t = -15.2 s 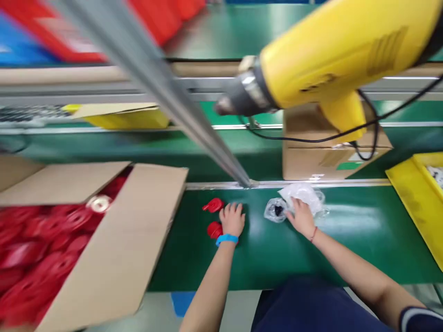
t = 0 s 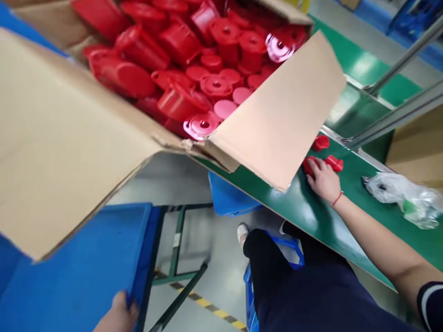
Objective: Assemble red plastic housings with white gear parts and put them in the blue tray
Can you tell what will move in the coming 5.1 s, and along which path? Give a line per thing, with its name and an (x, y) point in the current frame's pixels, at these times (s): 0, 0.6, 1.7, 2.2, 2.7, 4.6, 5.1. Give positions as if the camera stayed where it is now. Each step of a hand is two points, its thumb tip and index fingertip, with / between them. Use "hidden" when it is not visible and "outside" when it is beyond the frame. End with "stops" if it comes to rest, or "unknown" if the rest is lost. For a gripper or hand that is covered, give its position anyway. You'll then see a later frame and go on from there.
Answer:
blue plastic tray: (76, 272) outside (190, 279) (193, 271) (196, 264) (225, 255) (225, 255)
red plastic housing: (309, 166) (311, 175) hidden (208, 234) (208, 234) (245, 221) (229, 236)
red plastic housing: hidden hidden hidden (248, 238) (248, 238) (264, 211) (235, 228)
red plastic housing: (334, 163) (334, 163) (334, 163) (324, 161) (321, 159) hidden hidden
left hand: (137, 299)/(131, 306) (200, 290)/(194, 286) (248, 299)/(247, 278) unknown
right hand: (307, 177)/(309, 160) (319, 195)/(322, 183) unknown

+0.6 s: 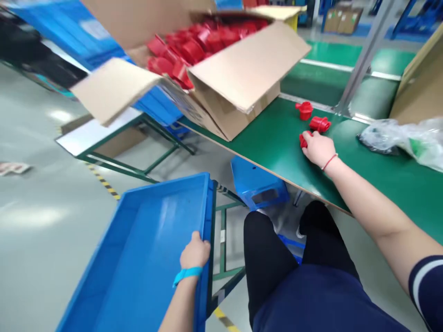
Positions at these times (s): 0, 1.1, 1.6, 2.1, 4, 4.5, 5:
blue plastic tray: (142, 263) (198, 231) (202, 225) (205, 221) (226, 212) stops
red plastic housing: (305, 140) hidden (214, 194) (214, 194) (248, 191) (232, 198) (210, 207)
red plastic housing: hidden hidden (244, 195) (244, 195) (266, 183) (236, 191) (224, 215)
red plastic housing: (320, 125) (320, 125) (313, 121) (311, 121) hidden hidden (259, 209)
red plastic housing: (305, 111) (305, 111) (305, 111) (301, 109) hidden hidden (248, 199)
left hand: (204, 239)/(201, 237) (246, 257)/(248, 241) unknown

